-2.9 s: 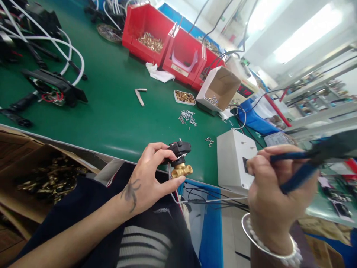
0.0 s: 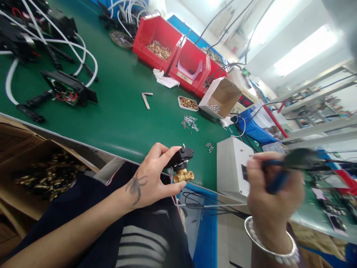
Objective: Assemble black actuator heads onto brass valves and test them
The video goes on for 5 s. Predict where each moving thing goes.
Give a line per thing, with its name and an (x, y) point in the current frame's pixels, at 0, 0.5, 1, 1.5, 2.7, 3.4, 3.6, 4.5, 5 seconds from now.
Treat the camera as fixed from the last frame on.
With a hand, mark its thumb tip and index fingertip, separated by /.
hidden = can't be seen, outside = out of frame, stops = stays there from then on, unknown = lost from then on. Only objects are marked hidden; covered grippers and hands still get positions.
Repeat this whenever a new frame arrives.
blue-handled cutting pliers: (284, 166) (203, 170) (292, 166) (202, 171) (283, 175) (203, 170) (299, 173) (258, 169) (202, 170)
right hand: (238, 163)/(238, 157) (222, 168)/(216, 165) (237, 162)/(237, 156) (220, 169)/(213, 167) (230, 163)/(228, 158) (221, 168)/(214, 165) (236, 163)/(233, 157) (233, 164)/(229, 159) (222, 171)/(213, 165)

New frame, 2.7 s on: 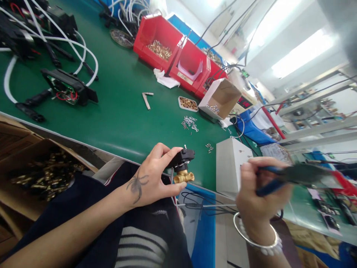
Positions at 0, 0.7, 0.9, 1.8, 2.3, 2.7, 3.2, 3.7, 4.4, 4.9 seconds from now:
blue-handled cutting pliers: (284, 177) (204, 172) (300, 176) (259, 171) (203, 171) (219, 168) (209, 169) (235, 166) (190, 159) (190, 159)
black actuator head with white cable: (184, 156) (184, 156) (185, 157) (185, 156) (184, 155) (183, 157) (185, 156) (185, 156) (194, 180) (199, 184)
brass valve with black collar: (184, 176) (183, 176) (185, 176) (184, 175) (183, 174) (183, 175) (184, 175) (185, 175) (200, 216) (220, 218)
left hand: (182, 181)/(185, 149) (182, 181)/(184, 149) (183, 182)/(185, 150) (182, 181)/(184, 149) (183, 180)/(184, 148) (182, 179)/(184, 148) (183, 179)/(186, 149) (182, 180)/(186, 149) (200, 208)/(221, 180) (214, 216)/(236, 189)
right hand: (231, 165)/(229, 160) (222, 169)/(215, 166) (237, 164)/(235, 159) (234, 166)/(231, 161) (223, 172)/(214, 167) (223, 168)/(218, 162) (225, 169)/(219, 164) (213, 166)/(211, 160) (209, 196)/(212, 195) unknown

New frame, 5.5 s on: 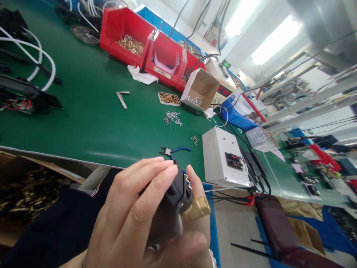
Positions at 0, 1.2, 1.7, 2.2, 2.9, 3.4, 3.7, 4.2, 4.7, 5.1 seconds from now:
blue-handled cutting pliers: (174, 152) (174, 152) (174, 152) (174, 152) (174, 152) (174, 152) (175, 154) (177, 157) (269, 134) (286, 154)
black actuator head with white cable: (170, 197) (198, 188) (199, 192) (189, 182) (199, 184) (192, 179) (167, 156) (159, 151) (161, 151) (163, 151)
brass valve with black collar: (194, 205) (214, 235) (215, 239) (191, 223) (202, 223) (201, 215) (174, 178) (165, 169) (167, 169) (168, 170)
metal retaining R-clip: (187, 182) (219, 214) (220, 217) (185, 209) (190, 206) (193, 205) hidden hidden hidden hidden
left hand: (193, 215)/(176, 168) (185, 210)/(181, 177) (183, 213)/(184, 181) (171, 211)/(179, 174) (183, 214)/(188, 172) (190, 208)/(191, 172) (171, 181)/(166, 150) (164, 173)/(159, 144) (165, 174)/(161, 148) (165, 175)/(163, 148)
right hand: (193, 166)/(154, 166) (275, 212)/(215, 171) (285, 222)/(221, 173) (260, 202)/(206, 161) (267, 184)/(220, 171) (238, 161)/(203, 162) (191, 149)/(186, 142) (175, 163)/(179, 150) (225, 148)/(229, 137) (229, 147)/(236, 139)

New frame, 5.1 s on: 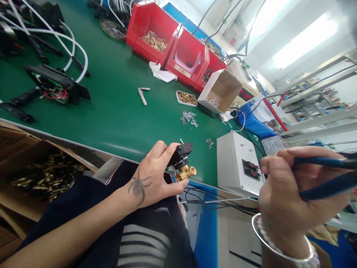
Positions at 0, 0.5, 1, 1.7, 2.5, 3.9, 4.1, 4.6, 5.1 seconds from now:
blue-handled cutting pliers: (337, 175) (206, 169) (335, 181) (217, 165) (269, 167) (216, 163) (301, 161) (207, 171) (295, 156)
black actuator head with white cable: (181, 153) (182, 153) (184, 153) (185, 154) (186, 153) (188, 153) stops
left hand: (182, 177)/(182, 149) (184, 177)/(184, 151) (186, 178)/(186, 150) (187, 178)/(188, 150) (188, 177)/(188, 148) stops
right hand: (258, 157)/(269, 150) (219, 171)/(210, 167) (256, 158)/(255, 148) (230, 164)/(224, 161) (240, 159)/(239, 153) (229, 162)/(223, 157) (248, 155)/(249, 149) (219, 167)/(212, 166) (242, 154)/(244, 149)

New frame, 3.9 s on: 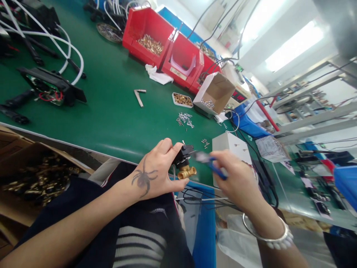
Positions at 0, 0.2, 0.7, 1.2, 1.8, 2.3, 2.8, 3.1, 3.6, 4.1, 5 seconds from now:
blue-handled cutting pliers: (211, 162) (287, 158) (202, 169) (282, 154) (286, 158) (206, 167) (216, 200) (220, 225) (235, 261) outside (186, 150)
black actuator head with white cable: (184, 153) (184, 153) (184, 152) (185, 153) (185, 154) (184, 154) (177, 187) (176, 204) (177, 234) (144, 267) (189, 212)
brass valve with black collar: (186, 171) (187, 171) (187, 172) (188, 171) (188, 171) (186, 173) (180, 217) (179, 246) outside outside (185, 250)
metal retaining R-clip: hidden hidden hidden hidden hidden hidden (184, 197) (184, 220) (191, 264) outside (167, 133)
left hand: (185, 176)/(184, 149) (185, 176)/(185, 148) (185, 176)/(185, 150) (185, 177)/(186, 149) (185, 177)/(187, 150) (185, 177)/(186, 150) (174, 216)/(186, 180) (169, 241)/(191, 194) outside/(191, 219) outside/(160, 251) (175, 254)/(188, 228)
right hand: (223, 160)/(217, 156) (241, 154)/(241, 148) (214, 166)/(207, 165) (235, 152)/(236, 148) (242, 154)/(242, 148) (212, 170)/(205, 165) (221, 203)/(216, 183) (228, 223)/(220, 206) (246, 258)/(232, 231) outside/(267, 249) unknown

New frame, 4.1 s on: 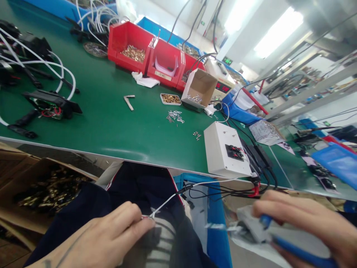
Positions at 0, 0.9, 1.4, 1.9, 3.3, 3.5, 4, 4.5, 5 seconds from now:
blue-handled cutting pliers: (273, 235) (178, 141) stops
black actuator head with white cable: (146, 238) (180, 190) (150, 215) (140, 174) (147, 171) (148, 149) (144, 137) stops
brass valve with black collar: (172, 234) (176, 219) (190, 216) (204, 213) (199, 213) (202, 212) (200, 207) (188, 210) (178, 188)
metal retaining R-clip: (215, 226) (158, 130) stops
left hand: (128, 247)/(158, 223) (172, 225)/(176, 198) (144, 227)/(154, 201) (142, 154)/(155, 156) (154, 164)/(155, 153) (162, 147)/(149, 137) (141, 134)/(137, 125) (171, 192)/(175, 198) (147, 152)/(136, 139)

